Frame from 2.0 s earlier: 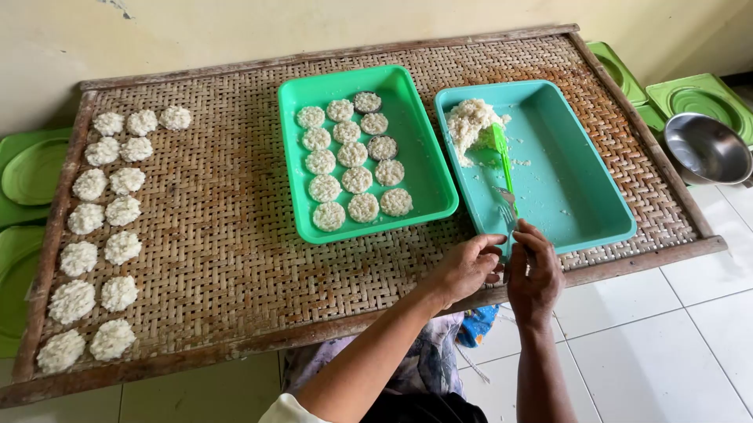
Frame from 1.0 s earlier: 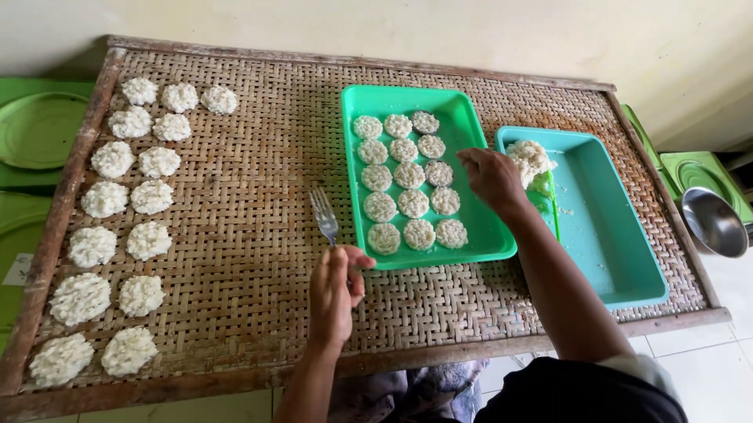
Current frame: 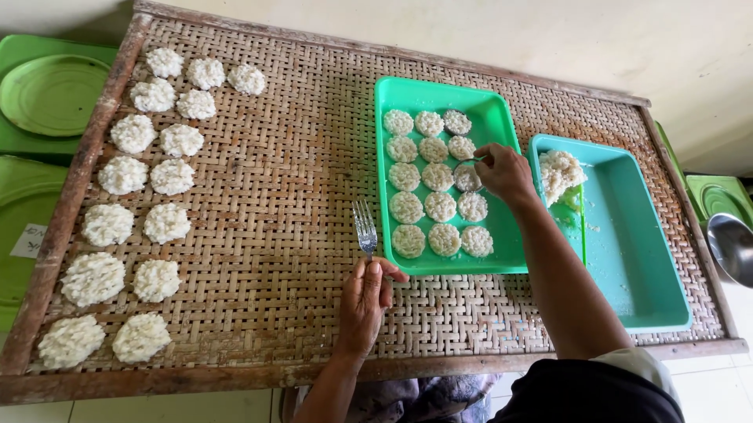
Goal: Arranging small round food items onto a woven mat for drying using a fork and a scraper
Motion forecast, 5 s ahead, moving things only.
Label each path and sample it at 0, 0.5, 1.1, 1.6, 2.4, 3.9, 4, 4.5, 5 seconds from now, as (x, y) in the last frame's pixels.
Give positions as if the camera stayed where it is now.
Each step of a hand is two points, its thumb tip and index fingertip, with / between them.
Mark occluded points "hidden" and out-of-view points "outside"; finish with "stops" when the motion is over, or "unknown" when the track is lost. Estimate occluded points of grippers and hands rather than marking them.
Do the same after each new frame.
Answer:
metal fork: (368, 244) (371, 246) (377, 249) (366, 255) (372, 258) (387, 246) (424, 250) (614, 232) (563, 198)
green plastic scraper: (580, 217) (580, 217) (580, 217) (580, 217) (580, 217) (597, 225) (602, 227) (629, 215) (619, 208)
metal ring mold: (468, 177) (594, 181) (628, 295) stops
metal ring mold: (456, 122) (456, 122) (456, 122) (456, 122) (461, 118) hidden hidden (643, 290) (643, 290)
left hand: (375, 265)/(395, 271) (380, 266)/(398, 272) (392, 266)/(404, 260) (381, 271)/(395, 266) (384, 272)/(401, 267) (402, 286)/(408, 261) (426, 289)/(436, 260) (581, 240)/(580, 227) (533, 207)/(543, 203)
right hand: (478, 169)/(479, 156) (605, 177)/(604, 165) (641, 283)/(641, 280) (537, 149)/(540, 128) (455, 134)/(458, 101) (588, 251)/(610, 226) (608, 254)/(611, 231) (643, 237)/(633, 221) (627, 234)/(626, 217)

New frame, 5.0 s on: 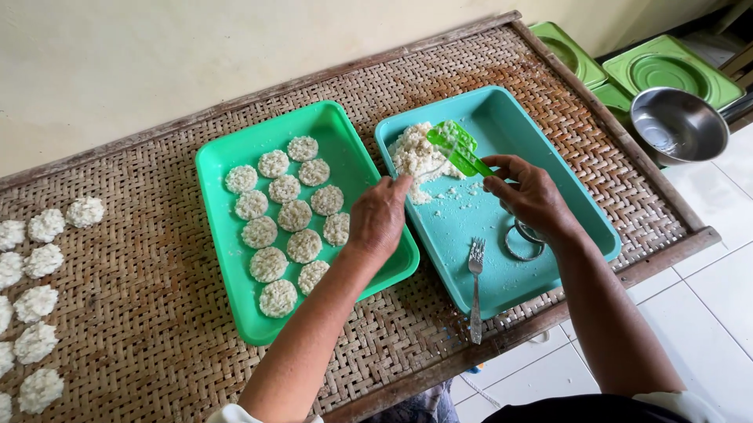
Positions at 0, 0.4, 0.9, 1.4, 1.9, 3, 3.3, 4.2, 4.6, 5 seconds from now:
metal fork: (421, 172) (420, 165) (410, 164) (409, 162) (425, 177) (409, 167) (313, 201) (208, 311) outside (163, 414)
green plastic scraper: (468, 159) (473, 168) (482, 171) (481, 173) (478, 174) (457, 160) (460, 159) (340, 282) (362, 345) (320, 376)
green plastic tray: (304, 220) (304, 220) (304, 220) (304, 220) (304, 220) (304, 220) (304, 220) (284, 234) (276, 327) (263, 335)
left hand: (396, 195)/(406, 186) (400, 179)/(411, 166) (386, 182)/(402, 167) (390, 177)/(402, 160) (395, 192)/(410, 177) (400, 183)/(412, 177) (312, 241)/(328, 229) (240, 339)/(221, 316) outside outside
right hand: (487, 182)/(484, 163) (493, 190)/(489, 170) (509, 197)/(502, 176) (508, 196)/(500, 180) (504, 198)/(497, 181) (463, 178)/(454, 164) (481, 179)/(476, 163) (362, 309)/(368, 306) (391, 388)/(372, 377) (351, 403)/(328, 374)

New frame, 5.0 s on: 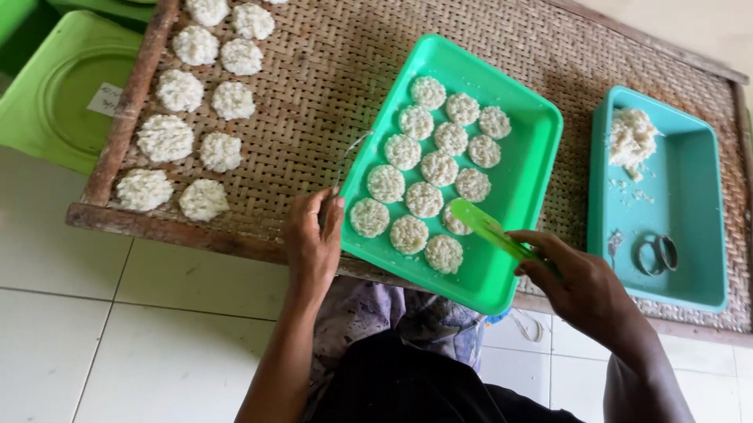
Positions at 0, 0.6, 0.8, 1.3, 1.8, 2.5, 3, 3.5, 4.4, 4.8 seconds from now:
metal fork: (341, 170) (328, 169) (327, 168) (326, 171) (331, 172) (363, 151) (366, 154) (364, 153) (321, 120) (288, 17)
green plastic scraper: (497, 235) (398, 185) (384, 193) (433, 191) (468, 161) (482, 103) (467, 113) (462, 106) (475, 87) (386, 7)
green plastic tray: (449, 174) (443, 167) (442, 168) (444, 171) (445, 173) (455, 191) stops
round rice cake: (427, 93) (427, 93) (427, 93) (427, 93) (427, 93) (427, 93) (427, 93) (425, 92) (442, 67) outside
left hand: (340, 204)/(335, 194) (319, 204)/(328, 190) (316, 204)/(327, 189) (320, 206)/(326, 195) (320, 208)/(326, 196) (351, 179)/(354, 167) (352, 181)/(353, 170) (351, 180)/(352, 171) (309, 156)/(302, 140) (279, 53)/(276, 22)
right hand: (523, 270)/(515, 238) (429, 181)/(415, 180) (414, 184)/(406, 187) (463, 200)/(444, 175) (518, 163)/(479, 145) (513, 108)/(508, 97) (507, 127)/(498, 119) (504, 115)/(487, 110) (499, 100)/(486, 85) (404, 19)/(401, 1)

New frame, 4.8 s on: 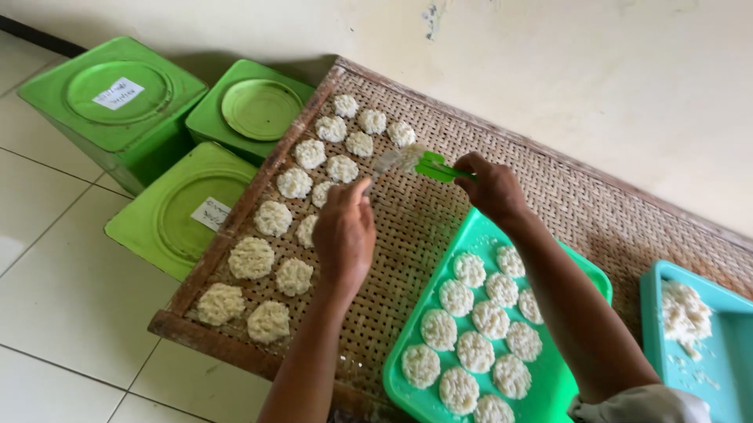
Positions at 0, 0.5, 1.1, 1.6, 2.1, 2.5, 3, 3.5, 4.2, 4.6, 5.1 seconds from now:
metal fork: (374, 176) (380, 161) (372, 165) (383, 169) (380, 173) (379, 173) (378, 173) (378, 170) (365, 158) (358, 158) (356, 165)
green plastic scraper: (445, 172) (421, 158) (426, 158) (427, 141) (425, 146) (436, 143) (433, 144) (428, 145) (424, 154) (431, 151) (413, 149)
round rice cake: (408, 159) (390, 146) (386, 153) (390, 149) (389, 150) (390, 148) (389, 149) stops
left hand: (361, 200)/(363, 179) (377, 175)/(380, 161) (364, 177)/(367, 164) (370, 185)/(375, 174) (364, 189)/(371, 177) (362, 189)/(369, 177) (362, 192)/(368, 178) (361, 187)/(367, 177) (351, 175)/(357, 163) (343, 174)/(348, 162) (343, 181)/(350, 170)
right hand: (458, 182)/(458, 169) (432, 163)/(433, 157) (445, 162)/(440, 145) (454, 151)/(437, 142) (449, 155)/(435, 147) (461, 148)/(448, 140) (458, 151)/(447, 144) (451, 153)/(442, 144) (449, 159)/(438, 152) (453, 160)/(443, 150) (437, 148)/(423, 143)

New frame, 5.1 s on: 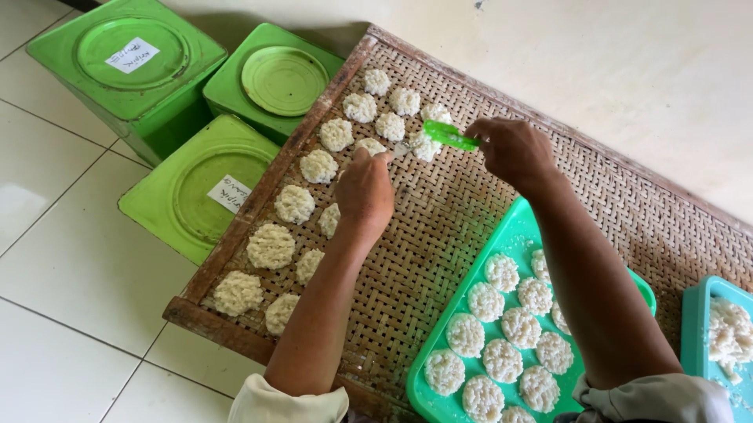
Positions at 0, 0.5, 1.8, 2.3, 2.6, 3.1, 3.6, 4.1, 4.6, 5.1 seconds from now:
metal fork: (394, 154) (393, 151) (411, 162) (406, 155) (404, 154) (401, 151) (401, 153) (407, 181) (453, 289) (451, 292)
green plastic scraper: (458, 139) (441, 121) (479, 138) (474, 143) (468, 145) (479, 142) (477, 133) (546, 159) (589, 245) (541, 234)
left hand: (378, 171)/(386, 159) (376, 170)/(384, 158) (395, 178)/(401, 167) (390, 171)/(395, 159) (390, 172)/(395, 160) (387, 169)/(391, 157) (389, 170)/(394, 160) (389, 200)/(397, 180) (433, 316)/(442, 290) (432, 323)/(438, 297)
right hand: (486, 140)/(471, 133) (463, 124)/(463, 119) (516, 136)/(503, 132) (508, 146)/(497, 140) (499, 146)/(489, 144) (513, 143)/(502, 139) (511, 138)/(499, 133) (589, 180)/(575, 167) (612, 254)/(608, 237) (567, 226)/(554, 212)

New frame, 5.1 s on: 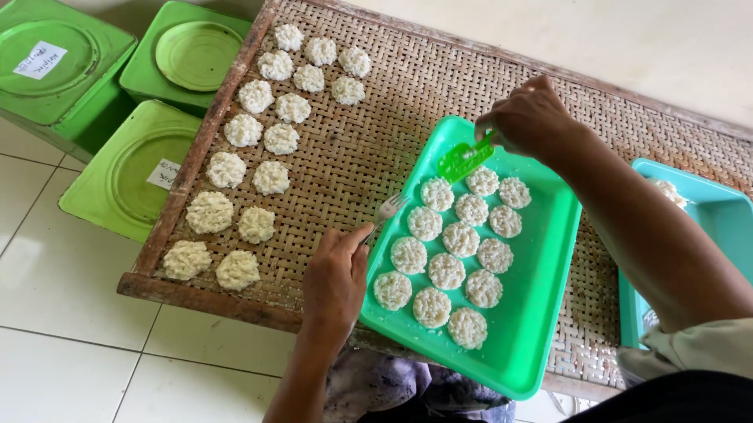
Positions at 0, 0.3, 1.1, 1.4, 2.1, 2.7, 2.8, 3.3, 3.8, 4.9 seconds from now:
metal fork: (379, 220) (384, 220) (384, 217) (385, 214) (385, 214) (327, 195) (311, 184) (320, 144) (327, 135) (334, 139)
green plastic scraper: (474, 155) (467, 147) (486, 159) (482, 171) (456, 188) (476, 162) (462, 138) (371, 118) stops
round rice cake: (437, 194) (437, 194) (437, 194) (437, 194) (422, 196) (437, 162) (419, 137) (327, 112) (325, 116) (319, 119)
left hand: (365, 251)/(369, 227) (370, 253)/(375, 228) (371, 245)/(379, 223) (370, 244)/(379, 219) (374, 246)/(382, 222) (321, 231)/(320, 204) (308, 220)/(304, 194) (318, 164)/(316, 139) (320, 163)/(320, 139) (321, 169)/(325, 144)
right hand: (496, 141)/(482, 130) (496, 122)/(472, 121) (508, 152)/(496, 138) (500, 158)/(491, 151) (467, 182)/(459, 173) (498, 166)/(482, 158) (483, 143)/(467, 136) (381, 120)/(372, 111) (383, 118)/(382, 111) (386, 118)/(389, 108)

